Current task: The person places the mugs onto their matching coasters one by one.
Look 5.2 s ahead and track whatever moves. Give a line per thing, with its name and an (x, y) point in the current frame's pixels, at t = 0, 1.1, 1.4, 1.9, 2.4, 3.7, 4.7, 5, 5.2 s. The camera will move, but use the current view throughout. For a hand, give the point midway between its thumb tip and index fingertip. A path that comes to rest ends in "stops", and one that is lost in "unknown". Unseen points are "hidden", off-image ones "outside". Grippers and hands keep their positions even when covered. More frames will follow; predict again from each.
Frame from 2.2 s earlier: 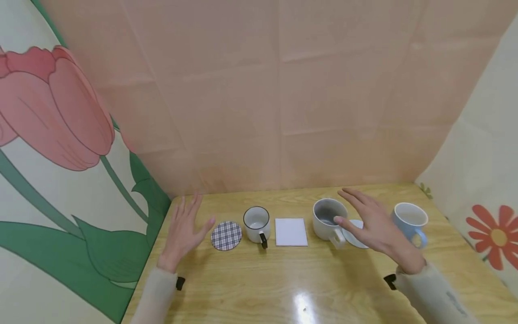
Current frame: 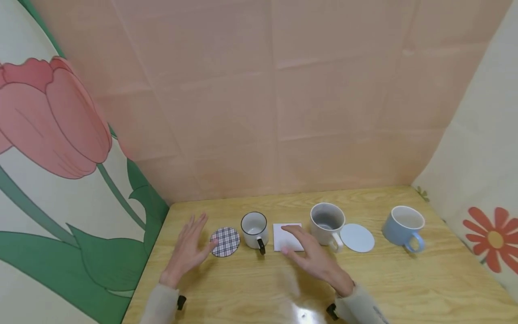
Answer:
small white mug with black rim and handle: (255, 229) (255, 229) (255, 229) (255, 229) (254, 229) (253, 229) (247, 222) stops
left hand: (222, 228) (226, 238) (226, 240) unknown
right hand: (292, 238) (278, 245) (275, 246) (271, 248) (268, 249) (266, 246) (261, 240) stops

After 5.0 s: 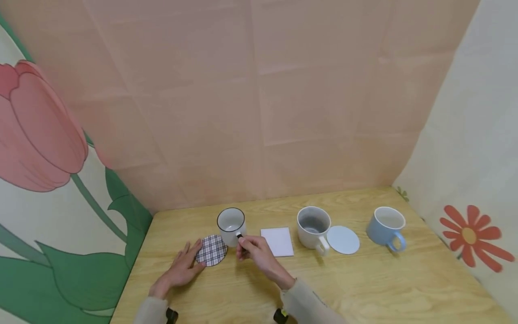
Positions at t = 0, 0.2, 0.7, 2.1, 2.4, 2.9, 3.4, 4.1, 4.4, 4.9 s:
small white mug with black rim and handle: (232, 227) (231, 226) (228, 224) (217, 228) (215, 230) (211, 233) (210, 236) stops
right hand: (248, 245) (247, 243) (245, 242) (234, 246) (232, 247) (228, 250) (226, 254) (223, 256) stops

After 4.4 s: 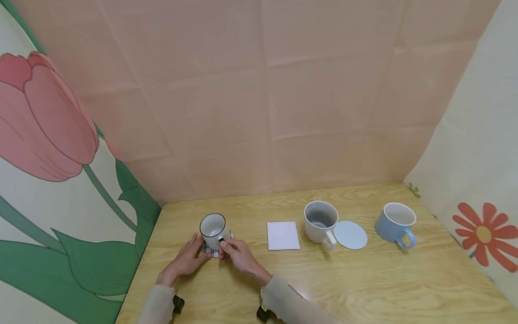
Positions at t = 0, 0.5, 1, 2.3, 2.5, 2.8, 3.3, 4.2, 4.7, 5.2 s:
left hand: (219, 241) (218, 242) (218, 242) (209, 233) (210, 230) (212, 229) (219, 228) (231, 225) (238, 224) (248, 224)
right hand: (229, 249) (229, 249) (229, 248) (245, 244) (248, 243) (253, 240) (264, 238) (286, 228) (299, 227) (311, 228)

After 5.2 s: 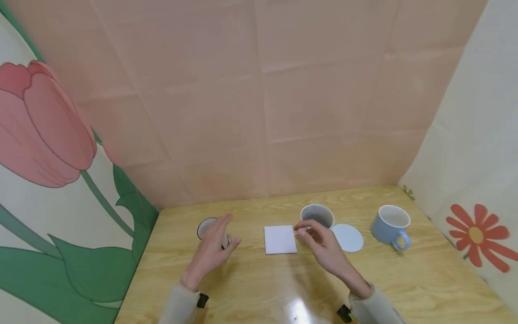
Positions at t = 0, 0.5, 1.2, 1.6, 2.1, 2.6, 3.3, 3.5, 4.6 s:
left hand: (245, 228) (257, 228) (269, 230) (276, 230) (279, 233) (280, 237) stops
right hand: (307, 230) (320, 230) (333, 230) (338, 232) (343, 233) (342, 238) (339, 244) (338, 244) (335, 246)

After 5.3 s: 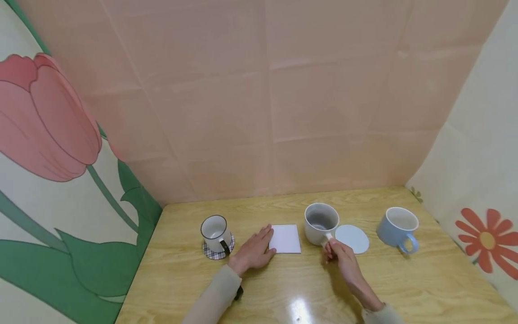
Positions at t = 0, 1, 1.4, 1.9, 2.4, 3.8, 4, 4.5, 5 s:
large white mug with gray interior: (321, 224) (319, 221) (317, 218) (314, 217) (311, 218) (296, 213) (294, 213) (291, 215) (289, 217)
right hand: (340, 247) (339, 243) (338, 242) (337, 241) (335, 241) (322, 236) (320, 236) (317, 237) (314, 239)

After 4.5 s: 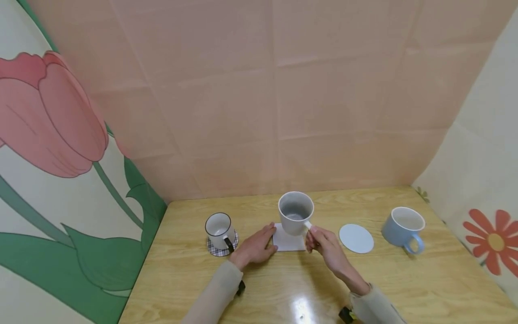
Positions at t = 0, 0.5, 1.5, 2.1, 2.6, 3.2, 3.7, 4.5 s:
large white mug with gray interior: (295, 213) (293, 215) (290, 222) stops
right hand: (321, 236) (318, 238) (312, 242) (312, 242) stops

